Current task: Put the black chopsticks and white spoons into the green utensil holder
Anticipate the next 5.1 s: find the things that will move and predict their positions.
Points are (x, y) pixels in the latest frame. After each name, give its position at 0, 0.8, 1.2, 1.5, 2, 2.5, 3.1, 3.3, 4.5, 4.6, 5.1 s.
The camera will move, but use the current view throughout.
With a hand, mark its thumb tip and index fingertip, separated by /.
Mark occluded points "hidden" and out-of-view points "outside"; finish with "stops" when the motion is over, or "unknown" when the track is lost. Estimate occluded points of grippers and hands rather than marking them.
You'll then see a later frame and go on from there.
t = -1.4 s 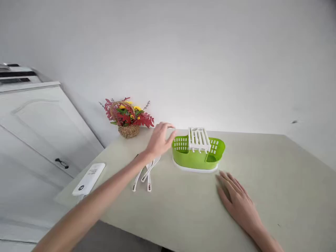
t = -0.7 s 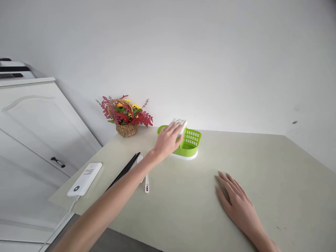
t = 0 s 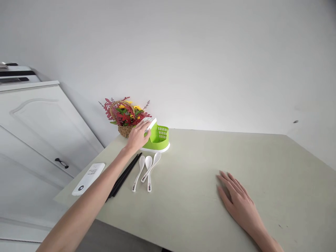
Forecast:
left hand: (150, 130)/(153, 122) (170, 198)/(164, 210) (169, 194)/(164, 206) (169, 194)/(163, 206) (169, 193)/(163, 206) (169, 194)/(163, 206) (169, 194)/(164, 206) (169, 193)/(165, 206) (169, 194)/(170, 198) stops

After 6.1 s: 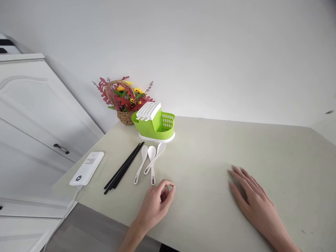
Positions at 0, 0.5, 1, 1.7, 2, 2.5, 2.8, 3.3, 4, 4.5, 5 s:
left hand: (175, 189)/(175, 192) (175, 189)/(175, 192) (175, 190)/(175, 193) (174, 191)/(174, 194) (174, 193)/(174, 197) (123, 182)/(119, 175) (124, 180)/(119, 170) (121, 177)/(120, 171) (120, 175)/(120, 170) (119, 173)/(120, 169) (118, 171)/(118, 167)

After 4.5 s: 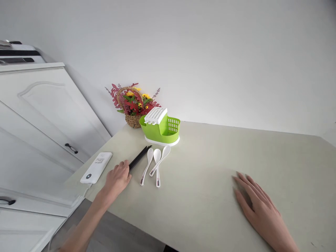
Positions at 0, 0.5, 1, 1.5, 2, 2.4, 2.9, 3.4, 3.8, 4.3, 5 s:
bunch of black chopsticks: (132, 165) (129, 164) (132, 165) (172, 183) (188, 182) (196, 183) (199, 185) (200, 185) (198, 195) stops
left hand: (126, 173)/(128, 169) (126, 171)/(125, 167) (130, 175)/(130, 171) (177, 190)/(176, 198) (192, 188)/(187, 197) (192, 195)/(194, 188) (184, 214)/(196, 186) (190, 205)/(195, 192) (187, 188)/(181, 178) (160, 170)/(156, 164) (156, 172)/(157, 170)

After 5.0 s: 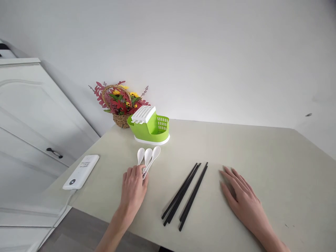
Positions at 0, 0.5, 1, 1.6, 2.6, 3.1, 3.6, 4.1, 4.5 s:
bunch of white spoons: (146, 162) (146, 164) (146, 164) (146, 163) (153, 160) (216, 181) (224, 183) (225, 184) (226, 186)
left hand: (144, 173)/(146, 171) (146, 178)/(145, 178) (144, 177)/(139, 168) (147, 169)/(139, 161) (151, 170)/(150, 165) (211, 194)/(211, 183) (217, 199)/(223, 189) (216, 206)/(227, 185) (219, 203)/(225, 185)
right hand: (223, 186)/(221, 171) (223, 186)/(221, 172) (222, 186)/(221, 171) (223, 186)/(221, 171) (223, 184)/(221, 170) (239, 176)/(229, 167) (234, 176)/(231, 166) (237, 177)/(227, 168) (238, 177)/(227, 168)

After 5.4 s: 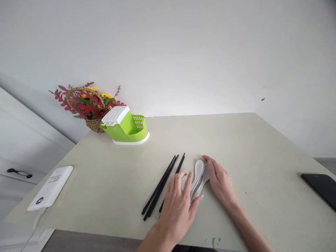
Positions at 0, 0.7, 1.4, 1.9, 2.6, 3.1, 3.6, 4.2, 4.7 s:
green utensil holder: (125, 127) (124, 129) (165, 128) (186, 133) (185, 137) stops
bunch of white spoons: (198, 180) (196, 188) stops
pair of black chopsticks: hidden hidden hidden hidden (157, 190) (156, 186) (156, 182) (156, 180) (147, 180)
left hand: (197, 195)/(194, 174) (117, 121)/(117, 114) (172, 120)/(168, 112) (202, 131)/(196, 116) (148, 205)/(146, 205) (146, 198)/(145, 201) (146, 195)/(146, 195) (146, 201)/(146, 203) unknown
right hand: (210, 163)/(203, 157) (213, 163)/(207, 158) (213, 163)/(206, 159) (215, 165)/(208, 159) (221, 184)/(218, 173) (220, 185)/(217, 174) (219, 186)/(216, 176) stops

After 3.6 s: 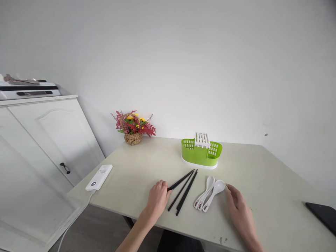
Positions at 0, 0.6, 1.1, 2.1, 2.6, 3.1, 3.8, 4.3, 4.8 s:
pair of black chopsticks: (177, 183) (177, 182) (171, 179) (156, 171) (154, 174) (153, 176) (188, 133) (190, 137) (187, 134)
right hand: (227, 192)/(226, 187) (226, 192)/(225, 187) (227, 192)/(226, 188) (153, 162)/(155, 170) (148, 169)/(151, 177) (152, 156)/(156, 165) (193, 116)/(196, 124) (191, 123)/(194, 127) (190, 133)/(188, 133)

